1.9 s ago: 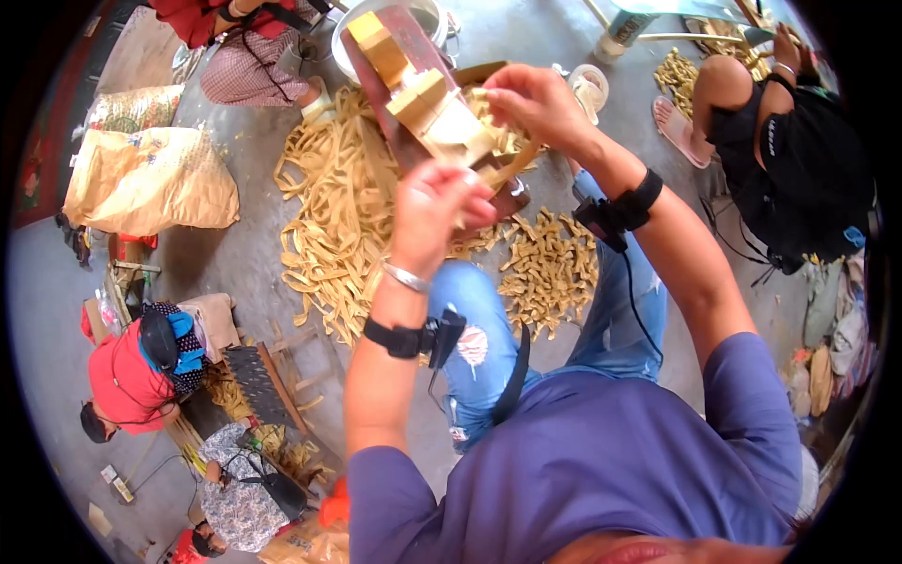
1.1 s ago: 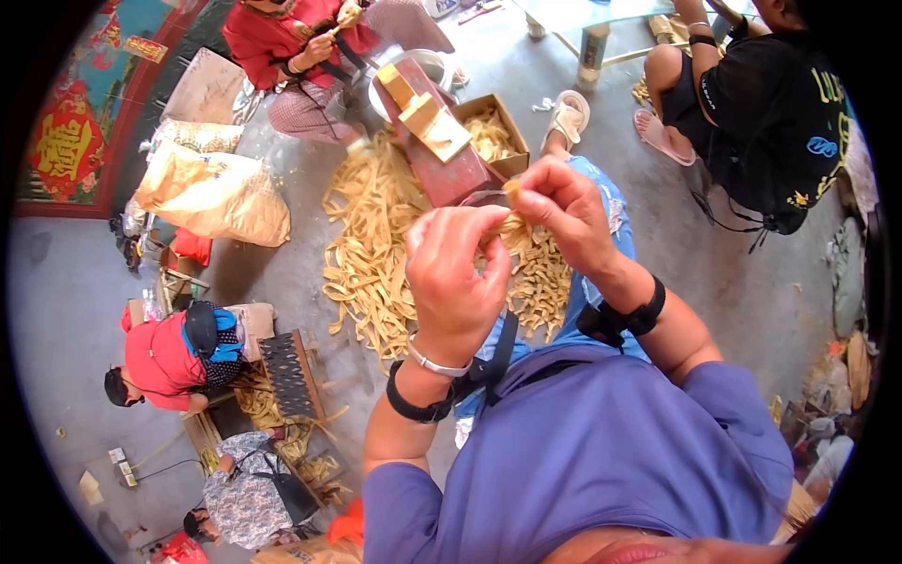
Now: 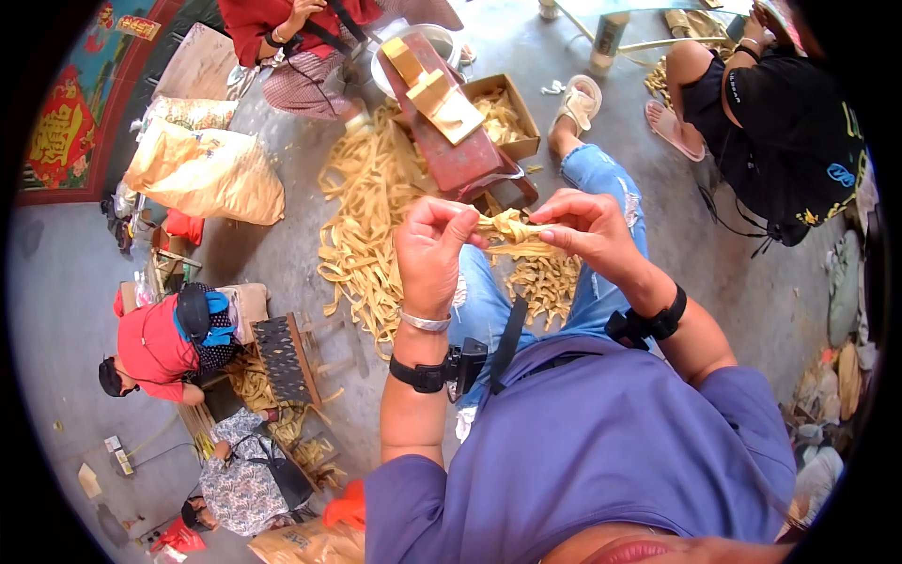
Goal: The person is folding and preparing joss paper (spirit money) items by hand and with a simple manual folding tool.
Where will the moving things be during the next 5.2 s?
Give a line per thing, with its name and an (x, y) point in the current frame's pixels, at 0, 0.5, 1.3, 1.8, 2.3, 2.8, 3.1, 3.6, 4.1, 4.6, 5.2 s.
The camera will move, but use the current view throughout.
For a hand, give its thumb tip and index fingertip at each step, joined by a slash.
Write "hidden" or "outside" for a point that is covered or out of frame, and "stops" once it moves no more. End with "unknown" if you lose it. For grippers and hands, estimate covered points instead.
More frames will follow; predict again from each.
long yellow strip: (510, 226) (514, 220) (514, 214) (513, 214) (498, 179) (473, 147) (445, 101) (498, 113) (566, 206) (558, 220) (556, 257)
left hand: (474, 213)/(465, 212) (492, 237)/(480, 228) (483, 222)/(480, 225) (508, 227)/(497, 217) (494, 188)/(493, 175) (465, 153)/(456, 154) (431, 110)/(430, 111) (482, 147)/(489, 149) (576, 193)/(542, 157) (552, 250)/(561, 232) (548, 255)/(557, 246)
right hand: (543, 232)/(534, 218) (544, 227)/(542, 215) (548, 219)/(550, 208) (531, 212)/(531, 206) (511, 186)/(515, 186) (486, 146)/(488, 144) (459, 92)/(456, 89) (482, 81)/(477, 76) (616, 265)/(615, 261) (571, 213)/(565, 208) (559, 253)/(549, 257)

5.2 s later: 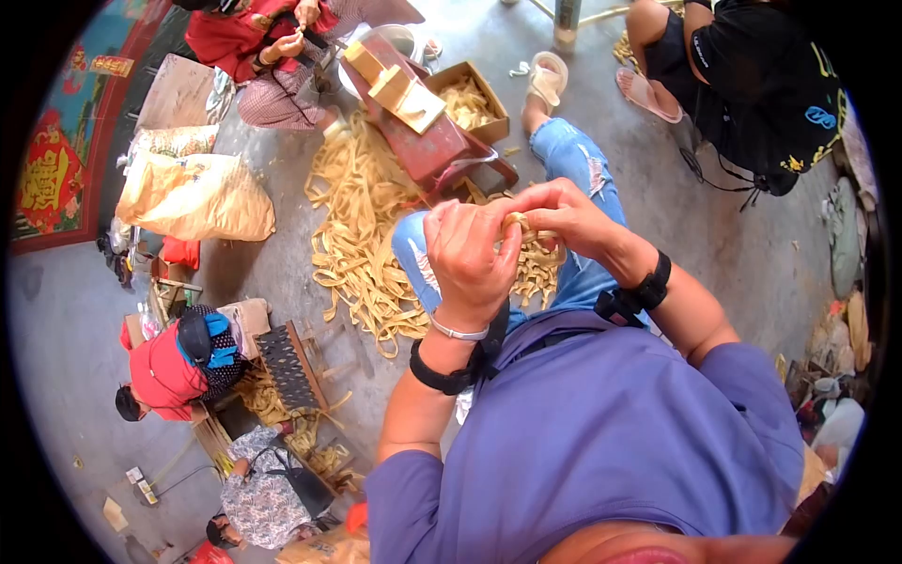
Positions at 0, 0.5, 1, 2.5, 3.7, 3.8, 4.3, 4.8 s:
long yellow strip: (516, 221) (524, 209) (511, 204) (462, 234) (462, 248) (468, 254) (452, 220) (423, 115)
left hand: (505, 220)/(511, 209) (513, 218)/(512, 206) (510, 213)/(498, 196) (483, 236)/(471, 203) (462, 272)/(427, 266) (452, 282)/(429, 275) (473, 219)/(460, 201) (407, 130)/(404, 129)
right hand: (520, 218)/(512, 224) (533, 215)/(530, 177) (525, 219)/(516, 176) (481, 230)/(491, 226) (479, 242)/(486, 236) (490, 250)/(495, 243) (485, 223)/(481, 211) (439, 105)/(440, 103)

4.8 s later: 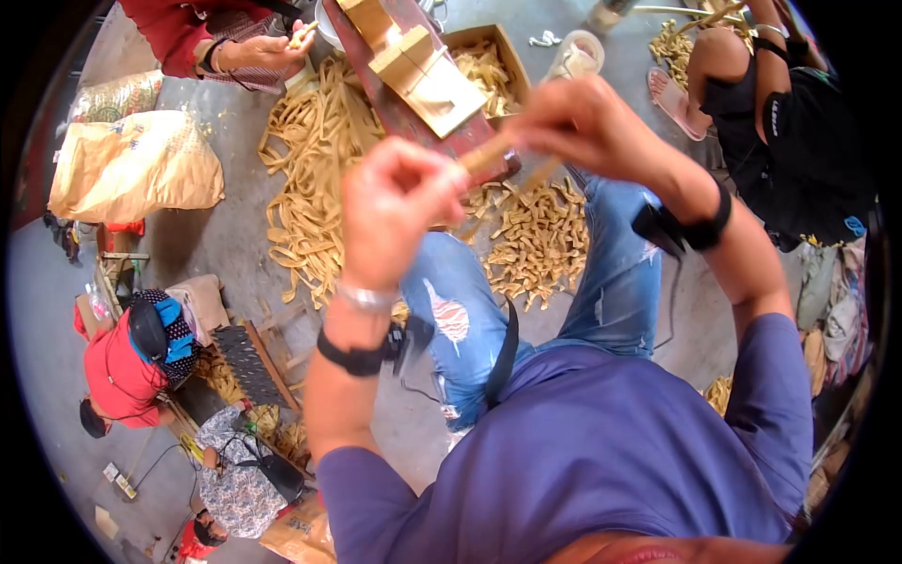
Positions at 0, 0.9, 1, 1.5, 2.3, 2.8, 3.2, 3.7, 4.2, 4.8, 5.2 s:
long yellow strip: (486, 152) (559, 211) (620, 268) (632, 348) (579, 376) (572, 363) (567, 391) (559, 376) (548, 362) (458, 118) (445, 84)
left hand: (457, 177)/(451, 172) (522, 169)/(553, 175) (610, 224)/(621, 219) (608, 380)/(594, 376) (561, 371)/(550, 377) (570, 377)/(558, 369) (548, 407)/(526, 409) (542, 386)/(532, 373) (560, 380)/(560, 343) (429, 126)/(435, 120) (405, 93)/(411, 94)
right hand: (518, 142)/(515, 133) (582, 235)/(558, 220) (639, 295)/(614, 277) (650, 340)/(621, 323) (586, 395)/(577, 387) (586, 376)/(577, 358) (590, 385)/(583, 377) (586, 376)/(579, 362) (568, 356)/(566, 339) (485, 106)/(480, 96) (454, 61)/(455, 57)

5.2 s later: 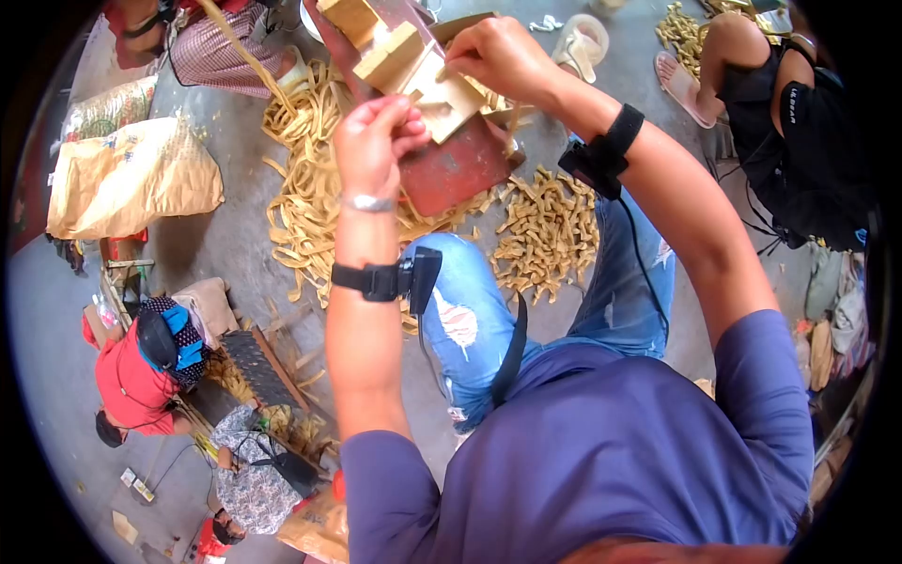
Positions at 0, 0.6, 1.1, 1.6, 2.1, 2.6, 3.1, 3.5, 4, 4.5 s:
long yellow strip: (438, 85) (687, 419) (628, 405) (603, 403) (611, 400) (596, 396) (577, 391) (567, 331) (432, 103) (539, 138)
left hand: (395, 98)/(402, 98) (699, 370)/(694, 349) (604, 417)/(608, 421) (591, 409)/(592, 407) (588, 392)/(579, 396) (591, 412)/(585, 400) (529, 404)/(519, 400) (543, 345)/(554, 323) (397, 119)/(407, 105) (499, 177)/(508, 185)
right hand: (446, 59)/(448, 54) (710, 463)/(692, 444) (641, 397)/(631, 382) (599, 410)/(597, 398) (614, 414)/(604, 408) (606, 411)/(596, 396) (621, 386)/(616, 378) (581, 329)/(578, 318) (461, 81)/(460, 69) (520, 72)/(500, 65)

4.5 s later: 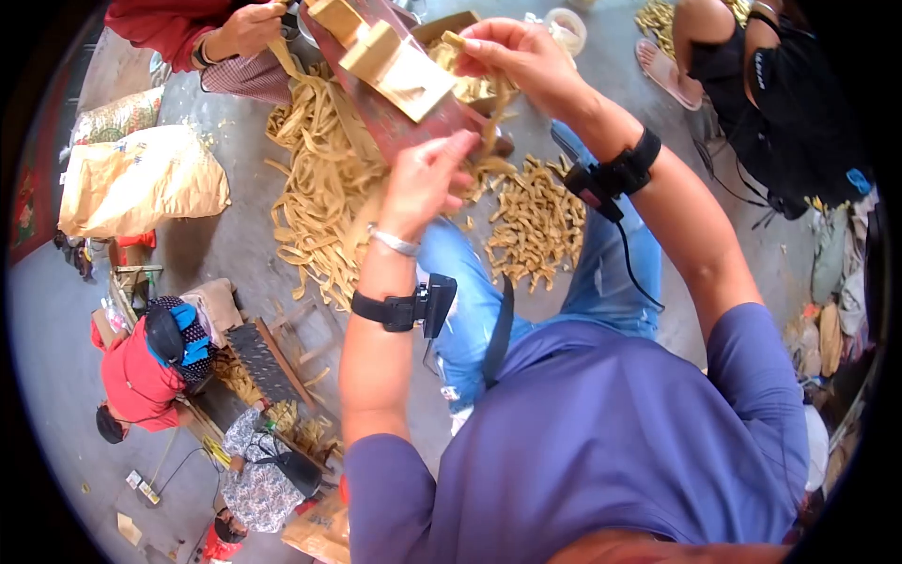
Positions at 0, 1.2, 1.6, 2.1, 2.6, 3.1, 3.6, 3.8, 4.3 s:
long yellow strip: (493, 99) (583, 317) (588, 307) (579, 288) (573, 297) (542, 279) (445, 155) (430, 160) (405, 119)
left hand: (460, 134)/(475, 148) (573, 330)/(571, 336) (577, 314)/(581, 312) (570, 290)/(568, 271) (561, 310)/(550, 315) (557, 294)/(549, 272) (452, 169)/(429, 173) (398, 142)/(414, 182) (410, 120)/(409, 104)
right hand: (468, 44)/(454, 42) (579, 319)/(574, 312) (593, 308)/(583, 288) (593, 307)/(596, 244) (591, 300)/(596, 285) (569, 273)/(569, 264) (477, 152)/(481, 141) (464, 157)/(470, 146) (441, 114)/(439, 104)

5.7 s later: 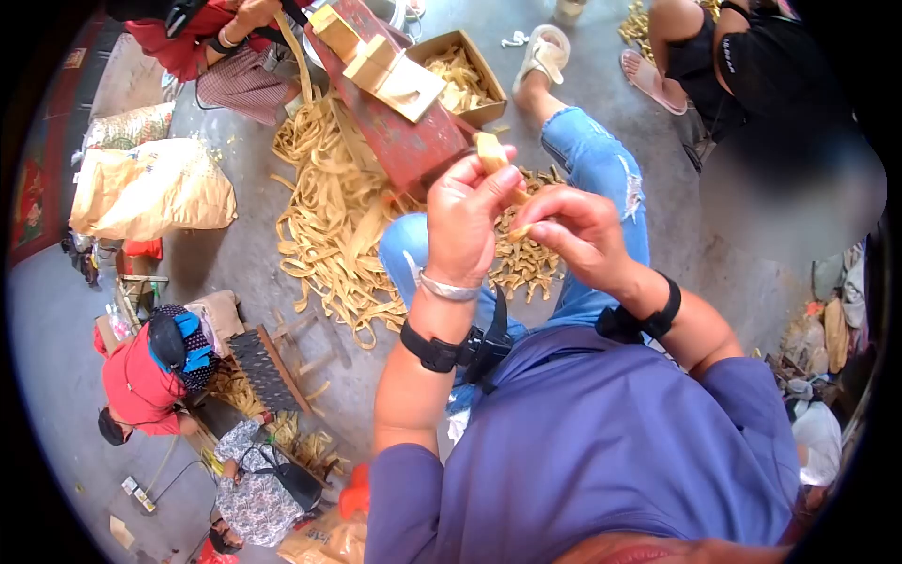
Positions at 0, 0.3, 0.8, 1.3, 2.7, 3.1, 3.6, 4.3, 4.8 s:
long yellow strip: (502, 176) (599, 247) (579, 272) (533, 262) (464, 239) (466, 233) (413, 110) (450, 64) (546, 180)
left hand: (509, 165)/(514, 155) (574, 269)/(582, 248) (566, 290)/(565, 276) (481, 262)/(482, 261) (472, 261)/(451, 224) (458, 245)/(456, 219) (393, 130)/(395, 123) (424, 107)/(438, 113) (563, 209)/(559, 186)
right hand: (532, 224)/(529, 218) (622, 217)/(609, 206) (594, 286)/(572, 276) (568, 268)/(566, 257) (499, 238)/(496, 224) (480, 258)/(475, 231) (429, 101)/(433, 98) (431, 37)/(424, 47) (574, 173)/(554, 158)

